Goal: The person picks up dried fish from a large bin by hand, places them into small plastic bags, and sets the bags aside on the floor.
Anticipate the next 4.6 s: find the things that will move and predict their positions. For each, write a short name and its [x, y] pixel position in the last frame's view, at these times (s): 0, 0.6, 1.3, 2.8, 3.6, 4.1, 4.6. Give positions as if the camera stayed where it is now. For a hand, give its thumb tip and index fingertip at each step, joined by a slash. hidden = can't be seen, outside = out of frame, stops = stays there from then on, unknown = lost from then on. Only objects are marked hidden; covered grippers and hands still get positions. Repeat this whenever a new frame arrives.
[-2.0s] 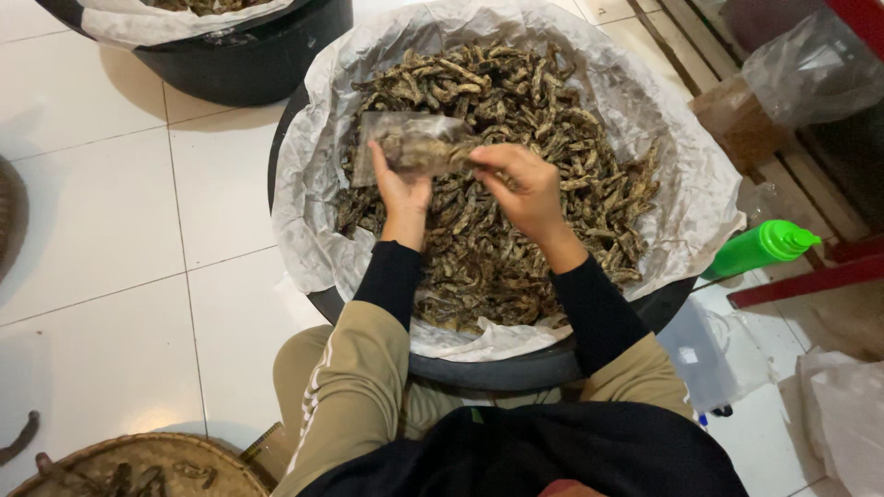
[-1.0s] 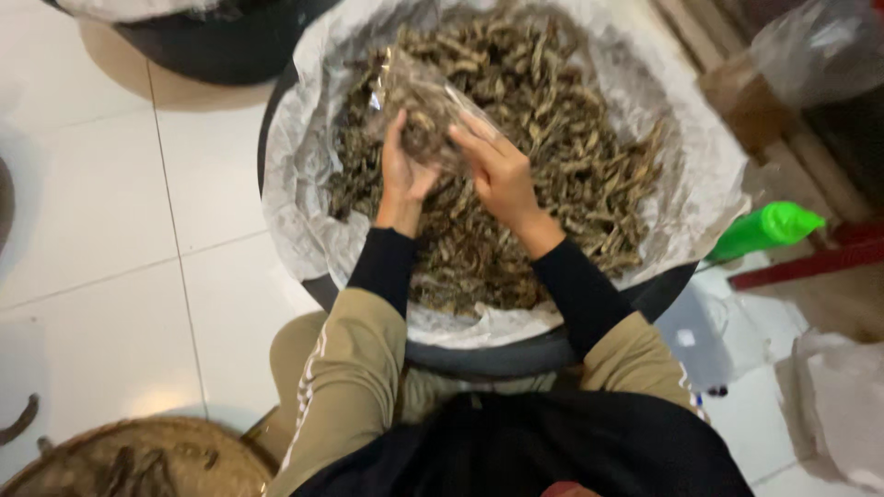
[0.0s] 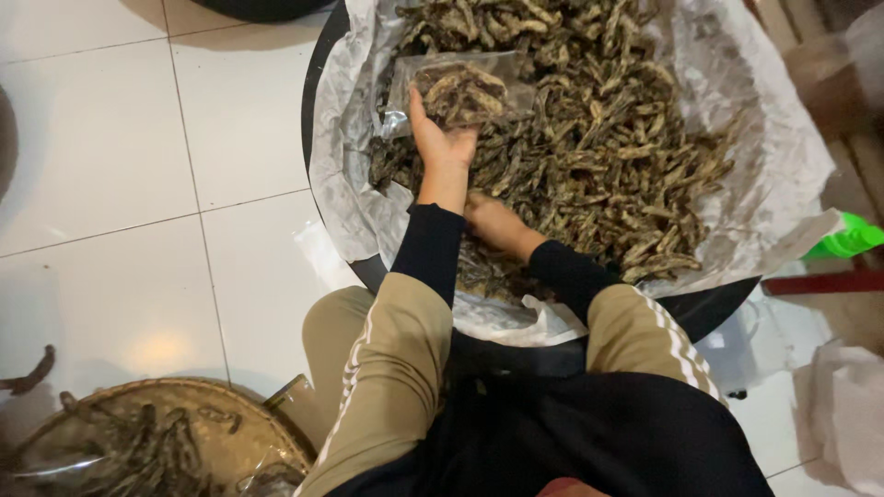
small clear plastic bag: [460, 91] [477, 84] [517, 99] [150, 472] [154, 486] stops
small bunch of dried fish: hidden [582, 70] [549, 91] hidden hidden hidden hidden
left hand: [412, 90]/[438, 74] [425, 83]/[458, 67] [452, 86]/[488, 80] [169, 458]/[169, 441] [286, 226]/[258, 220] [311, 203]/[297, 211] [306, 217]/[282, 215]
right hand: [474, 221]/[466, 214] [588, 102]/[595, 90] [584, 92]/[600, 78] unknown

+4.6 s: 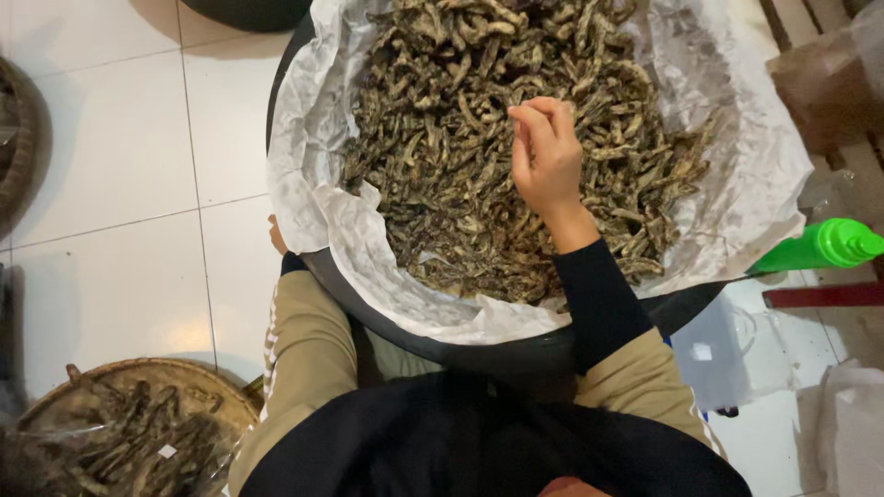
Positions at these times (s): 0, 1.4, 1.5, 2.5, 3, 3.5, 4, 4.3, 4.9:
small clear plastic bag: hidden [495, 55] [476, 52] [543, 30] [530, 63] [522, 156] [525, 152] [487, 109] [463, 86]
small clear plastic bag: hidden [502, 139] [494, 133] [624, 137] stops
left hand: [295, 210]/[272, 209] [474, 65]/[437, 44] [469, 67]/[428, 42] [490, 94]/[475, 56] [511, 100]/[493, 62] [512, 126]/[531, 103] [514, 109]/[517, 98] [465, 86]/[463, 75] [427, 73]/[465, 71]
right hand: [519, 121]/[513, 109] [551, 103]/[551, 108] [532, 117]/[548, 117] [628, 78]/[560, 84] [569, 97]/[545, 78] [532, 149]/[542, 163] [542, 149]/[555, 125] [535, 106]/[547, 76] [492, 147]/[476, 114]

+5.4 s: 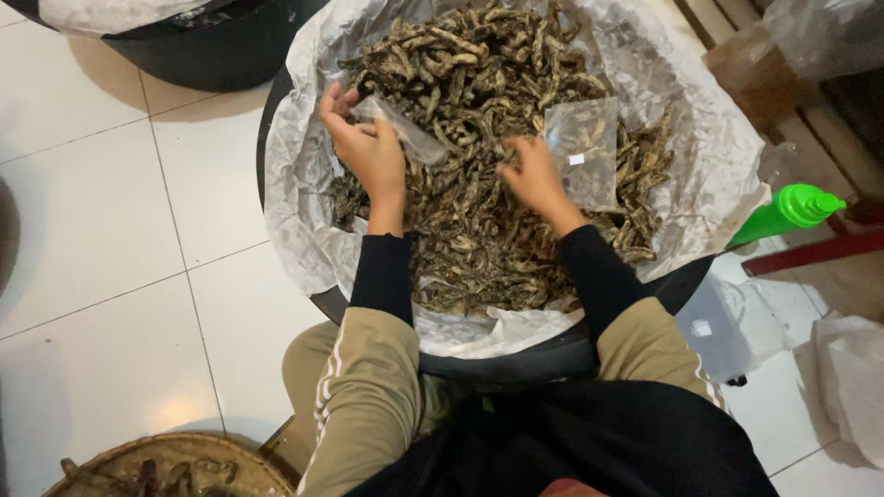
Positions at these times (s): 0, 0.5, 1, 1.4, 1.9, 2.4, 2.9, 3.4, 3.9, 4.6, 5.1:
small clear plastic bag: [401, 131] [408, 132] [451, 174] [450, 158] [439, 164] [442, 154] [445, 149] [455, 158] [490, 186] [509, 198] [510, 199]
piece of dried fish: hidden [503, 179] [479, 133] [458, 137] hidden hidden hidden hidden hidden hidden hidden
handful of dried fish: hidden hidden hidden hidden hidden hidden [464, 230] [510, 179] [582, 141] [526, 158] [507, 213]
left hand: [381, 112]/[344, 91] [398, 118]/[404, 117] [428, 152]/[434, 130] [433, 151]/[437, 121] [441, 167]/[422, 134] [418, 143]/[423, 109] [420, 142]/[426, 112] [427, 143]/[437, 116] [467, 163]/[477, 143] [490, 173]/[504, 148] [487, 168]/[494, 144]
right hand: [498, 169]/[499, 142] [506, 192]/[510, 181] [489, 149]/[490, 143] [472, 160]/[468, 147] [468, 243]/[451, 220] [466, 257]/[435, 228] [463, 255]/[443, 243] [499, 175]/[494, 161] [571, 110]/[571, 113] [530, 126]/[535, 129] [517, 152]/[519, 143]

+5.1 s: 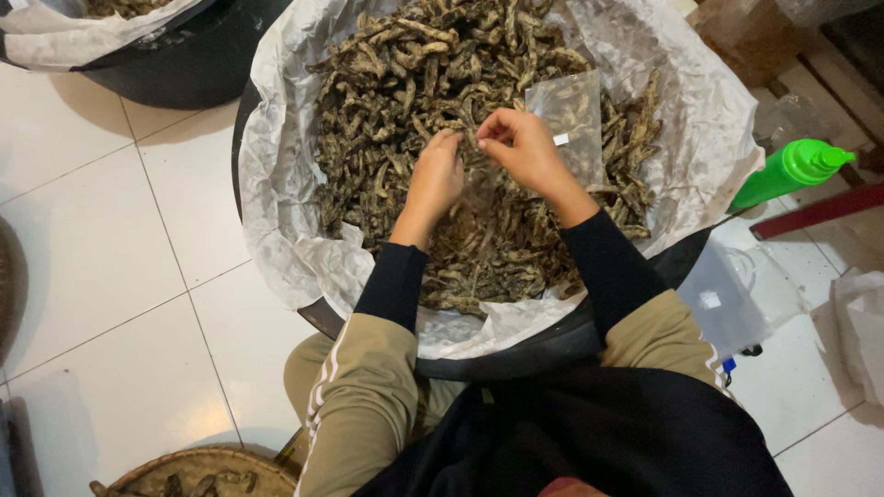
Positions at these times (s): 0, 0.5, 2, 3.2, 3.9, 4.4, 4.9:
small clear plastic bag: [481, 191] [433, 142] [436, 137] [490, 186] [495, 188] [472, 193] [454, 199]
handful of dried fish: [479, 204] [435, 144] [436, 139] hidden hidden hidden hidden
handful of dried fish: hidden hidden hidden [539, 148] [517, 139] [477, 160] hidden
left hand: [455, 160]/[459, 135] [404, 144]/[408, 113] [411, 134]/[416, 104] [470, 174]/[454, 121] [486, 184]/[477, 113] [448, 178]/[433, 131] [437, 163]/[437, 145]
right hand: [482, 141]/[483, 132] [462, 234]/[461, 220] [424, 231]/[387, 235] [548, 175]/[538, 128] [508, 152]/[518, 126] [479, 168]/[484, 140] [471, 184]/[462, 170]

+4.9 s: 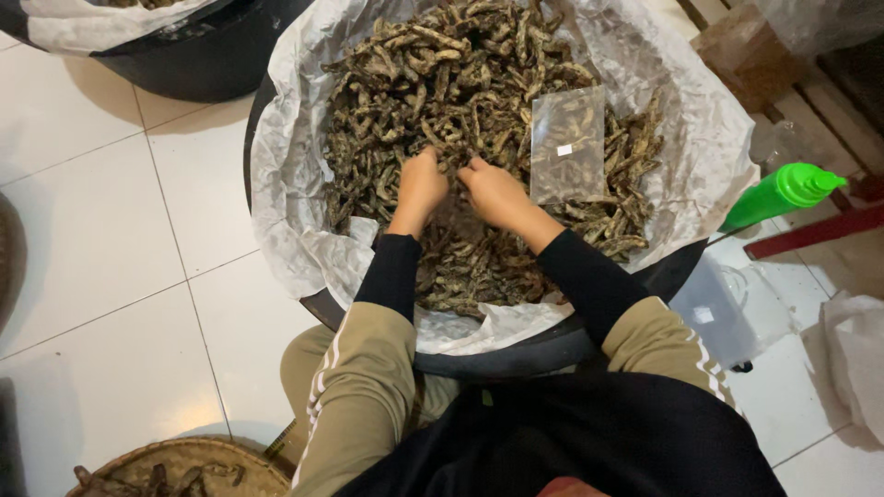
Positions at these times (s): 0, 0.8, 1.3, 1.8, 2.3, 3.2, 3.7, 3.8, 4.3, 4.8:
small clear plastic bag: [453, 204] [449, 190] [245, 191] [129, 399] outside outside hidden hidden hidden hidden
small clear plastic bag: [568, 145] [568, 145] [568, 145] [568, 145] [568, 145] [568, 145] [568, 145] [568, 145] [567, 109] [527, 130]
left hand: [438, 169]/[438, 152] [418, 155]/[419, 140] [175, 218]/[131, 180] outside [136, 488]/[127, 495] outside [433, 220]/[429, 192] [509, 168]/[524, 128] [556, 168]/[589, 130] [517, 125]/[512, 109]
right hand: [470, 190]/[462, 176] [488, 181]/[475, 176] [497, 157]/[500, 126] [481, 174]/[485, 138] [486, 178]/[492, 139] [473, 195]/[473, 159] [498, 165]/[507, 142] [467, 212]/[468, 188] [470, 268]/[460, 249] [458, 257]/[447, 239]

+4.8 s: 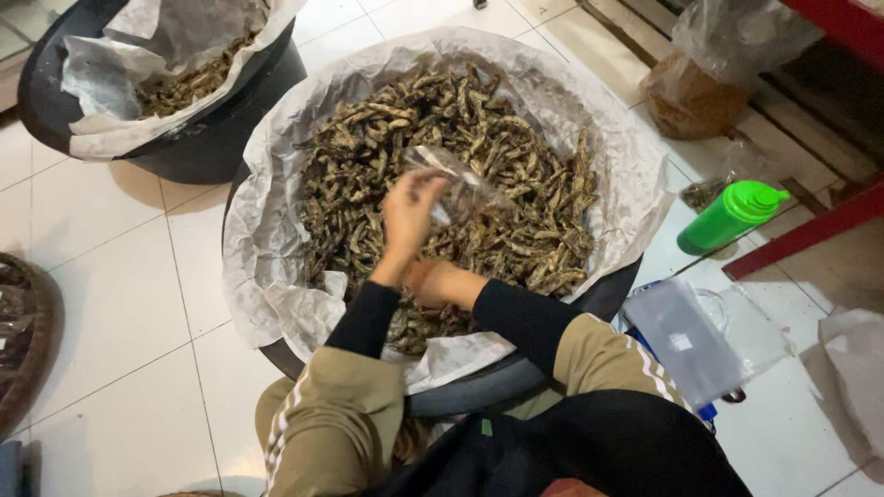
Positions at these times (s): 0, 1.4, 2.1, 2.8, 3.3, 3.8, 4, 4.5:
small clear plastic bag: [453, 186] [379, 177] [366, 208] [334, 187] [335, 202] [378, 227] [406, 226] [364, 213]
handful of dried fish: hidden hidden hidden hidden hidden hidden [433, 285] [440, 210]
left hand: [441, 184]/[436, 170] [390, 194]/[360, 187] [389, 222]/[378, 185] [357, 206]/[356, 202] [373, 211]/[371, 210] [390, 221]/[394, 217] [382, 224]/[386, 217] [339, 213]/[326, 188]
right hand: [415, 305]/[404, 288] [401, 225]/[393, 200] [408, 222]/[408, 187] [459, 330]/[411, 300] [453, 323]/[422, 307] [448, 315]/[429, 307] [438, 306]/[423, 306] [443, 223]/[439, 193]

